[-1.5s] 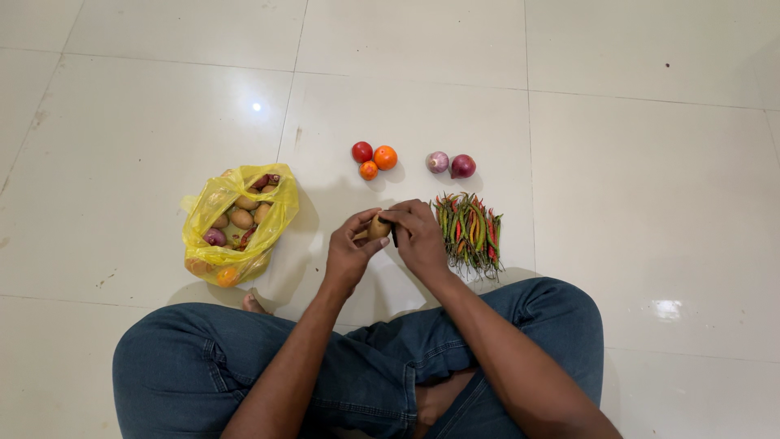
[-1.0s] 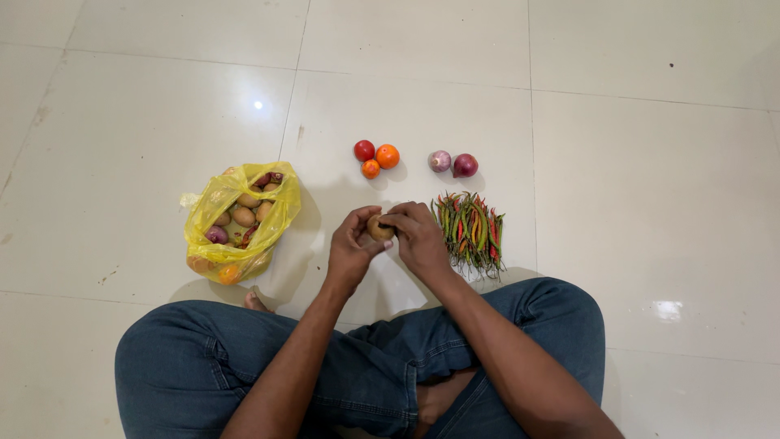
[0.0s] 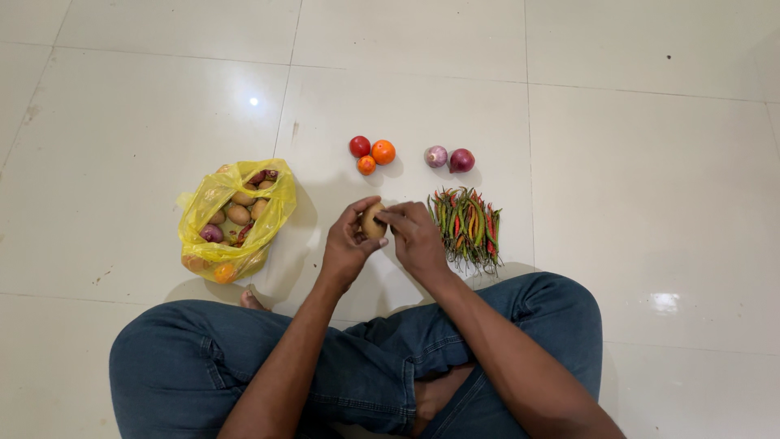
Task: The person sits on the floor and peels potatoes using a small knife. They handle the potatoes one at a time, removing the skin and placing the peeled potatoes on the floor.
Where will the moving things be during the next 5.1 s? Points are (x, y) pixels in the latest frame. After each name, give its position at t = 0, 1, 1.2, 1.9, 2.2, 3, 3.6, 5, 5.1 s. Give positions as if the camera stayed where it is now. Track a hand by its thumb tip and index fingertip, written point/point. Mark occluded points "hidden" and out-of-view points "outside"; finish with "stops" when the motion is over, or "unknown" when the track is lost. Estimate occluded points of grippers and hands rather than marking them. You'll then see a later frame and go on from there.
small black peeling tool: (385, 222) (393, 221) (379, 225) (389, 217) (381, 228) (387, 246) (400, 224) (390, 220) (392, 213)
left hand: (385, 244)/(377, 200) (397, 252)/(373, 204) (388, 238)/(357, 196) (390, 241)/(375, 204) (383, 238)/(370, 200) (380, 235)/(364, 194) (388, 250)/(385, 205) (378, 232)/(369, 197) (383, 239)/(376, 199)
right hand: (396, 227)/(381, 214) (399, 217)/(384, 206) (393, 230)/(378, 217) (399, 220)/(385, 208) (396, 232)/(378, 220) (392, 239)/(373, 230) (405, 214)/(391, 204) (389, 233)/(376, 220) (396, 224)/(382, 211)

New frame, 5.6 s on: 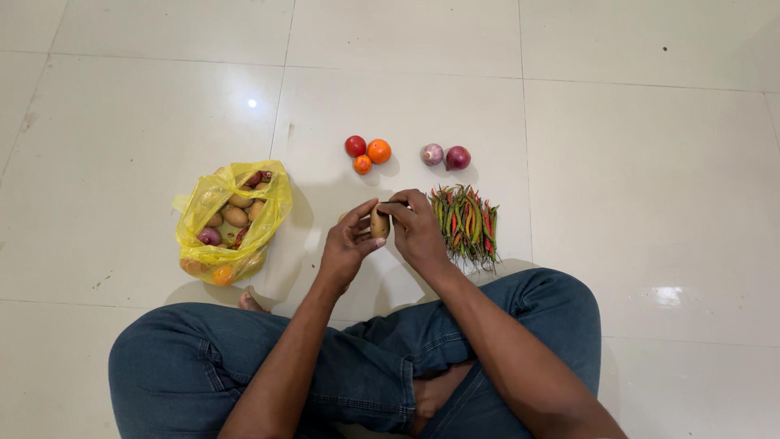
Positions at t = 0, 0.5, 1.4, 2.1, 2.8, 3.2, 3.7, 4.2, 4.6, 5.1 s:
brown oval potato: (379, 222) (376, 215) (379, 230) hidden hidden hidden (389, 274) (390, 274) (380, 235) (365, 227)
small black peeling tool: (390, 212) (389, 225) (392, 227) hidden hidden hidden hidden hidden (390, 229) (381, 231)
left hand: (383, 243)/(375, 201) (378, 235)/(370, 199) (385, 248)/(367, 217) (321, 324)/(316, 315) (350, 319)/(340, 310) (389, 297)/(381, 310) (395, 306)/(389, 307) (367, 271)/(361, 275) (362, 226)/(380, 229) (366, 236)/(357, 213)
right hand: (395, 218)/(382, 206) (393, 219)/(380, 206) (374, 242)/(380, 220) (388, 272)/(387, 263) (394, 281)/(391, 263) (394, 283)/(390, 262) (393, 289)/(392, 264) (388, 290)/(392, 268) (379, 249)/(375, 218) (387, 230)/(375, 216)

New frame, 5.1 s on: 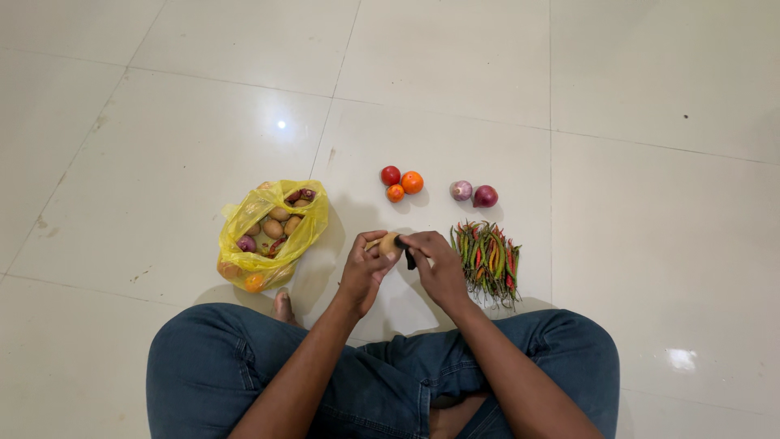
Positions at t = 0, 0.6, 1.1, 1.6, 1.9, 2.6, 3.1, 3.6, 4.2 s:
brown oval potato: (390, 246) (405, 256) (408, 254) (410, 251) (414, 250) (409, 247) (406, 250) (404, 249) (399, 246)
small black peeling tool: (407, 252) (419, 254) (420, 253) (417, 246) (424, 248) (421, 248) (418, 250) (412, 254) (405, 260)
left hand: (391, 255)/(384, 232) (412, 280)/(406, 238) (414, 277)/(407, 235) (411, 271)/(407, 235) (413, 272)/(410, 233) (407, 268)/(401, 228) (405, 258)/(403, 237) (407, 270)/(404, 239) (401, 269)/(394, 230)
right hand: (412, 252)/(403, 237) (425, 248)/(411, 235) (426, 248)/(414, 235) (426, 253)/(413, 238) (432, 245)/(422, 230) (427, 241)/(417, 227) (422, 246)/(410, 235) (419, 265)/(402, 252) (412, 276)/(394, 260)

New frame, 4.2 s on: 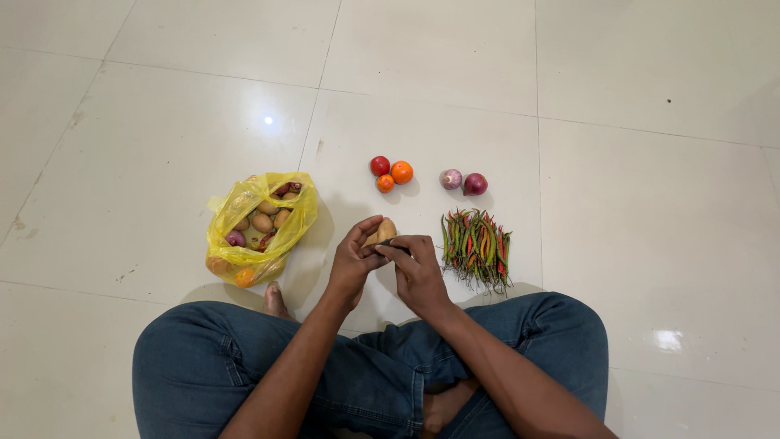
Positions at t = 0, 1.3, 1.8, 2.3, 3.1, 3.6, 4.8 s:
brown oval potato: (386, 233) (391, 242) (385, 235) (386, 239) (389, 242) (394, 247) (388, 243)
left hand: (389, 257)/(381, 218) (395, 259)/(392, 228) (388, 248)/(381, 226) (379, 239)/(376, 227) (395, 262)/(388, 224) (396, 272)/(391, 227) (396, 261)/(390, 228)
right hand: (399, 262)/(381, 247) (409, 240)/(393, 228) (405, 237)/(395, 222) (405, 235)/(395, 221) (407, 240)/(392, 226) (411, 231)/(395, 224) (406, 236)/(391, 225)

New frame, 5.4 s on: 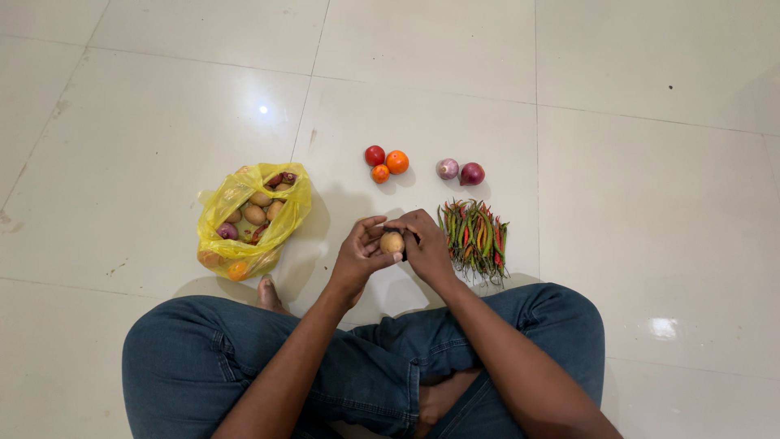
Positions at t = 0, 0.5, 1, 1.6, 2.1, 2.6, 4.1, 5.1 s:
brown oval potato: (392, 243) (365, 220) (389, 235) (384, 234) stops
left hand: (397, 260)/(385, 223) (357, 222)/(361, 208) (387, 250)/(387, 215) (387, 248)/(382, 214) (390, 257)/(385, 224) (390, 249)/(386, 220) (392, 262)/(387, 220) (391, 257)/(377, 222)

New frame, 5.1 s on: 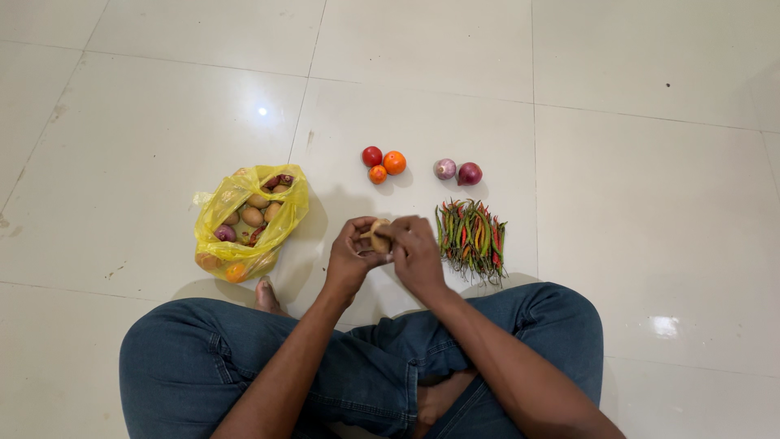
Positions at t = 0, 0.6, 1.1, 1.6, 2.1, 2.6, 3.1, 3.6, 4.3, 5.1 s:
brown oval potato: (380, 237) (384, 238) (378, 230) (378, 235) (372, 227) (376, 229) (391, 241) (388, 247) (394, 258) (396, 261)
small black peeling tool: (389, 238) (401, 240) (391, 236) (386, 229) (392, 246) (391, 231) (401, 237) (398, 245) (414, 264) (411, 273)
left hand: (391, 257)/(377, 221) (390, 262)/(382, 223) (388, 254)/(374, 216) (386, 251)/(383, 217) (379, 240)/(369, 207) (380, 245)/(371, 217) (400, 260)/(390, 226) (392, 259)/(392, 234) (396, 273)/(394, 243) (403, 268)/(399, 252)
right hand: (400, 242)/(383, 228) (402, 222)/(389, 212) (399, 237)/(384, 227) (399, 238)/(383, 226) (396, 232)/(383, 223) (395, 242)/(381, 233) (404, 226)/(390, 221) (405, 241)/(390, 232) (418, 252)/(406, 243) (412, 258)/(399, 252)

